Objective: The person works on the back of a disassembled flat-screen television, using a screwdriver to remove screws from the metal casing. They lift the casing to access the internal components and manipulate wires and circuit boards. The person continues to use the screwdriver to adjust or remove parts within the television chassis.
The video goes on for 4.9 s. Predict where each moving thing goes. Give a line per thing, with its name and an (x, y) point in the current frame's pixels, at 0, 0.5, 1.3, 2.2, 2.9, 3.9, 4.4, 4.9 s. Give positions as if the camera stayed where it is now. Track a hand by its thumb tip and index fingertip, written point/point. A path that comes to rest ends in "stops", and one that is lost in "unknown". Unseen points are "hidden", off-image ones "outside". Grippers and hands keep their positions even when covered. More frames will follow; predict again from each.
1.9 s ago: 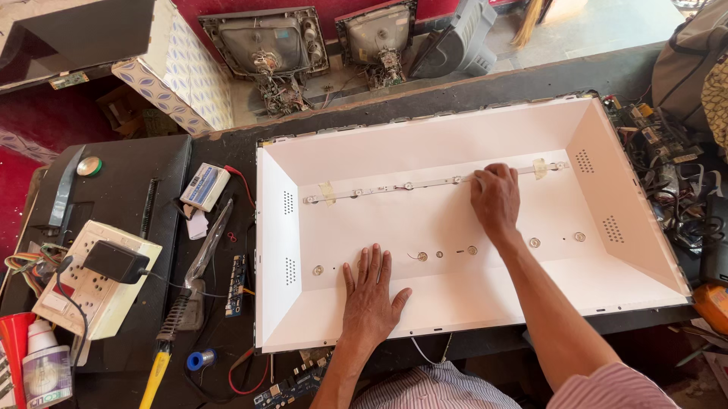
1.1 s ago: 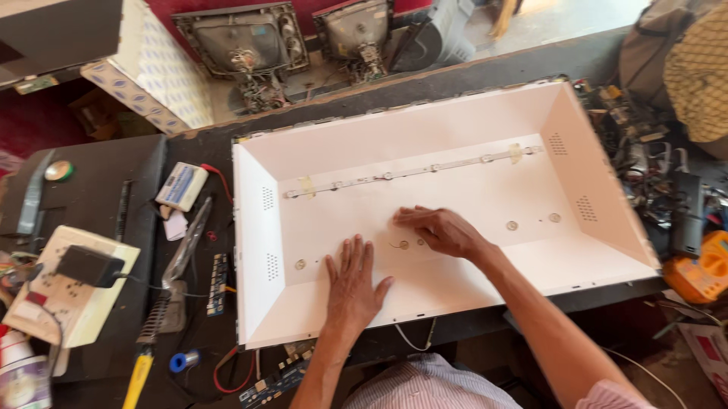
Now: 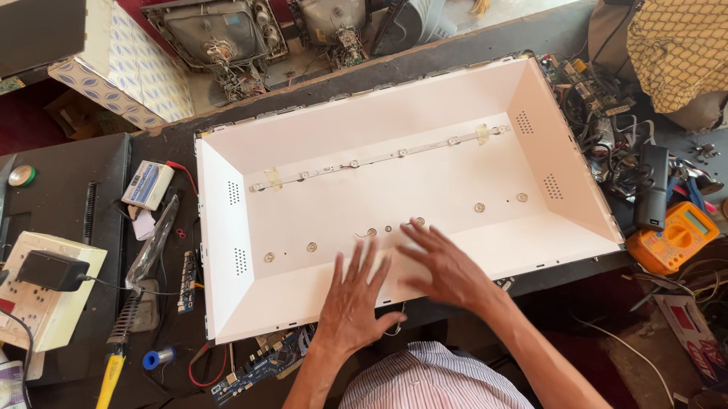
flat-screen TV metal casing: (390, 197) (405, 197) (387, 146) (350, 83) (365, 62) (357, 68) (347, 70) (335, 72)
flat metal tweezers: hidden (612, 258) (612, 258) (612, 258) (612, 258) (588, 248) (552, 231) (505, 208)
left hand: (401, 318)/(385, 254) (381, 289)/(385, 266) (361, 165)/(347, 151) (318, 30)/(318, 18) outside/(316, 12) (300, 1)/(308, 16) unknown
right hand: (409, 283)/(400, 245) (458, 274)/(438, 252) (451, 144)/(441, 114) (380, 128)/(375, 128) (622, 256)/(619, 243) (600, 259)/(590, 242) unknown

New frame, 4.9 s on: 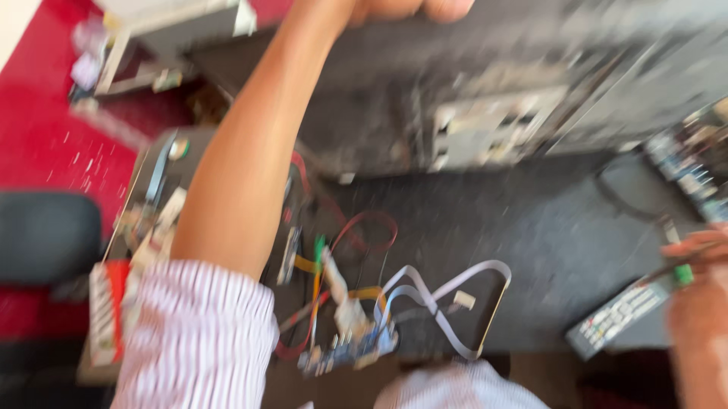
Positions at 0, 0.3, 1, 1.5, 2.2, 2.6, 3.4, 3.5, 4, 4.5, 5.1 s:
flat-screen TV metal casing: (478, 80) (515, 81) (507, 76) (504, 81) (494, 77) (503, 79) (490, 165) (487, 167) (485, 165) (488, 170) (500, 229)
white reflector sheet: hidden hidden hidden hidden hidden hidden (491, 164) (489, 166) (487, 165) (489, 169) (503, 220)
flat metal tweezers: (655, 244) (614, 209) (586, 126) (573, 114) (582, 102) (570, 134) hidden hidden hidden hidden (674, 338)
left hand: (467, 39)/(464, 37) (497, 2)/(492, 14) (498, 1)/(482, 16) (502, 7)/(483, 14) (498, 5)/(483, 17) (499, 23)/outside (497, 219)/(462, 203) (488, 226)/(457, 209) (476, 233)/(458, 208) (484, 252)/(467, 222) (496, 336)/(471, 309)

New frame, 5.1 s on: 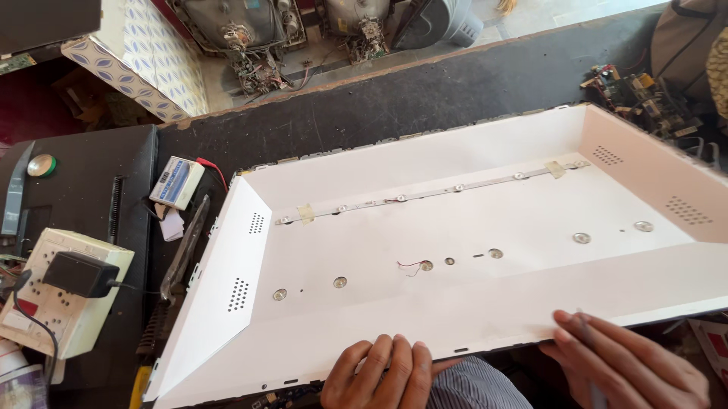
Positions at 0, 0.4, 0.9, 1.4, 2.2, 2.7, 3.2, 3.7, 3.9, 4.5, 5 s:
flat-screen TV metal casing: (432, 250) (438, 255) (430, 238) (426, 227) stops
white reflector sheet: (435, 236) (436, 240) (428, 223) (425, 218) stops
flat metal tweezers: (591, 352) (549, 373) (525, 378) (623, 344) (666, 337) (641, 350) (552, 357) (449, 366) (447, 377) (462, 389) (455, 392)
left hand: (443, 376)/(416, 353) (433, 391)/(411, 371) (420, 348)/(404, 340) (439, 352)/(415, 316) (434, 342)/(407, 281) (429, 336)/(409, 288) (378, 353)/(369, 326) (360, 350)/(361, 329) (381, 361)/(381, 337) (405, 353)/(408, 333) (405, 350)/(408, 330)
right hand: (566, 362)/(561, 333) (542, 365)/(529, 353) (503, 351)/(500, 331) (652, 339)/(649, 326) (550, 324)/(551, 284) (660, 349)/(644, 331) (634, 333)/(627, 327) (447, 342)/(453, 331) (442, 349)/(446, 347) (454, 360)/(456, 361) (445, 362)/(449, 363)

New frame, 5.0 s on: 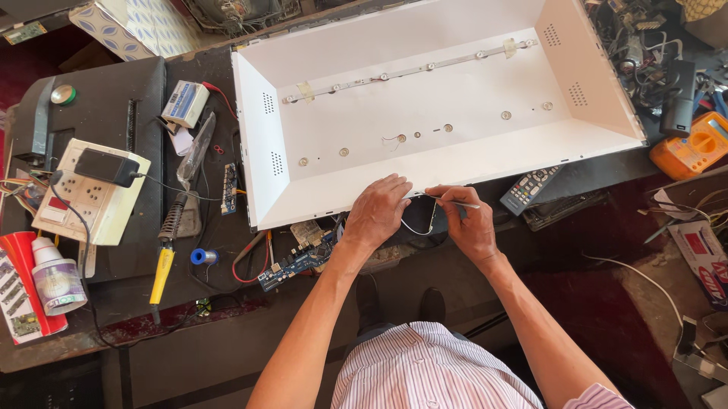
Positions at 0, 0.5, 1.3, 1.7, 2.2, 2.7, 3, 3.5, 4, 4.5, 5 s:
white reflector sheet: (417, 107) (417, 107) (417, 107) (418, 108) (417, 109) (416, 106) (423, 103) (432, 90) (432, 69) (435, 58) (436, 55)
flat metal tweezers: (450, 201) (455, 203) (456, 206) (455, 208) (453, 211) (583, 193) (614, 190) (614, 170) (598, 171) stops
thin red and black wires: (391, 140) (391, 140) (391, 140) (391, 140) (391, 140) (391, 140) (391, 140) hidden hidden hidden (409, 125)
left hand: (407, 201)/(409, 184) (407, 200)/(408, 183) (409, 199)/(409, 182) (409, 198)/(410, 182) (411, 197)/(411, 180) (398, 181)/(407, 175) (404, 164)/(411, 162) (418, 107)/(428, 100) (428, 74)/(432, 72) (433, 47)/(436, 49) (432, 38)/(432, 40)
right hand: (442, 199)/(446, 196) (448, 201)/(449, 197) (446, 203)/(446, 200) (445, 202)/(446, 201) (444, 201)/(443, 200) (546, 183)/(567, 176) (612, 185)/(617, 182) (618, 165)/(632, 163) (426, 147)/(437, 114) (421, 134)/(419, 127) (406, 122)/(405, 120)

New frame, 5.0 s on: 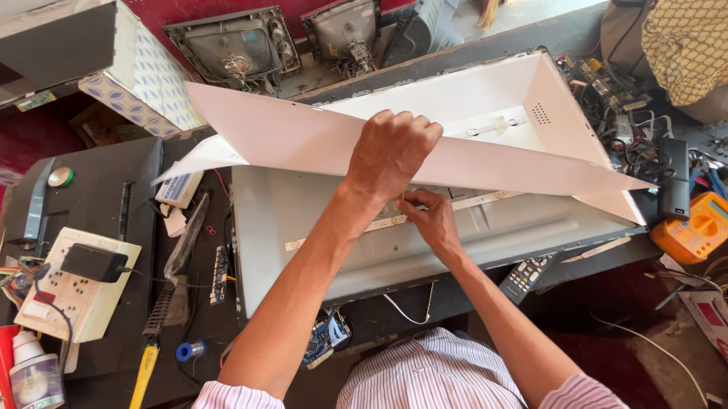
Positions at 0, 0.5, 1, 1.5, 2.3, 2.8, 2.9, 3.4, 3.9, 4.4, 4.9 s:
white reflector sheet: (427, 145) (423, 146) (417, 147) (395, 131) (381, 119) (387, 128) (390, 130) (368, 136) stops
thin red and black wires: (404, 199) (428, 206) (460, 199) (442, 199) (437, 199) (415, 207) (413, 206) (403, 209) (406, 203) stops
left hand: (420, 142)/(420, 144) (420, 145)/(421, 148) (420, 143)/(422, 147) (422, 137)/(422, 141) (417, 132)/(412, 140) (415, 138)/(413, 142) (413, 142)/(412, 145) (407, 227)/(413, 218) (403, 212)/(398, 196) (406, 195)/(408, 190) (402, 198)/(405, 198)
right hand: (400, 201)/(399, 197) (426, 207)/(427, 201) (457, 206)/(474, 198) (436, 209)/(435, 193) (438, 206)/(437, 202) (418, 208)/(417, 202) (415, 207)/(413, 202) (409, 207)/(406, 203) (424, 209)/(424, 194) (417, 198)/(414, 193) (417, 206)/(414, 202)

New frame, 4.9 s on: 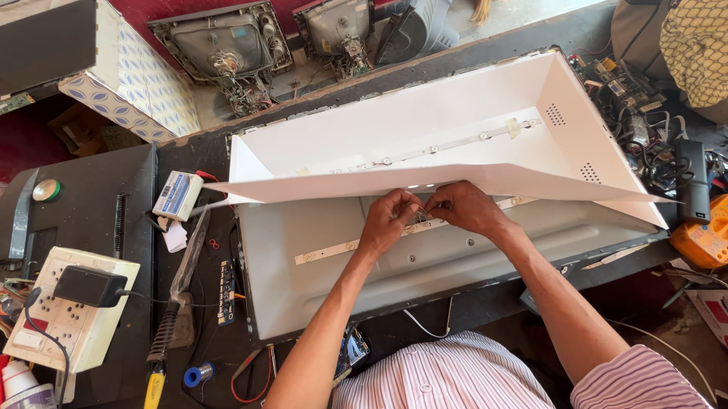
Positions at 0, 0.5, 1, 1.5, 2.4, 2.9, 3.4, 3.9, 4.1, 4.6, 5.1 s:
left hand: (416, 206)/(418, 206) (420, 218)/(419, 214) (407, 214)/(412, 212) (418, 207)/(416, 210) (410, 231)/(411, 225) (406, 223)/(407, 221) (410, 216)/(404, 197) (396, 207)/(397, 200) (403, 212)/(399, 203) (403, 204)/(391, 182) (408, 205)/(397, 183)
right hand: (431, 214)/(427, 210) (431, 214)/(425, 210) (430, 215)/(422, 209) (423, 210)/(422, 208) (429, 205)/(420, 206) (423, 208)/(420, 206) (432, 208)/(429, 183) (422, 207)/(421, 191) (419, 214)/(419, 204) (428, 202)/(426, 188) (437, 207)/(433, 196)

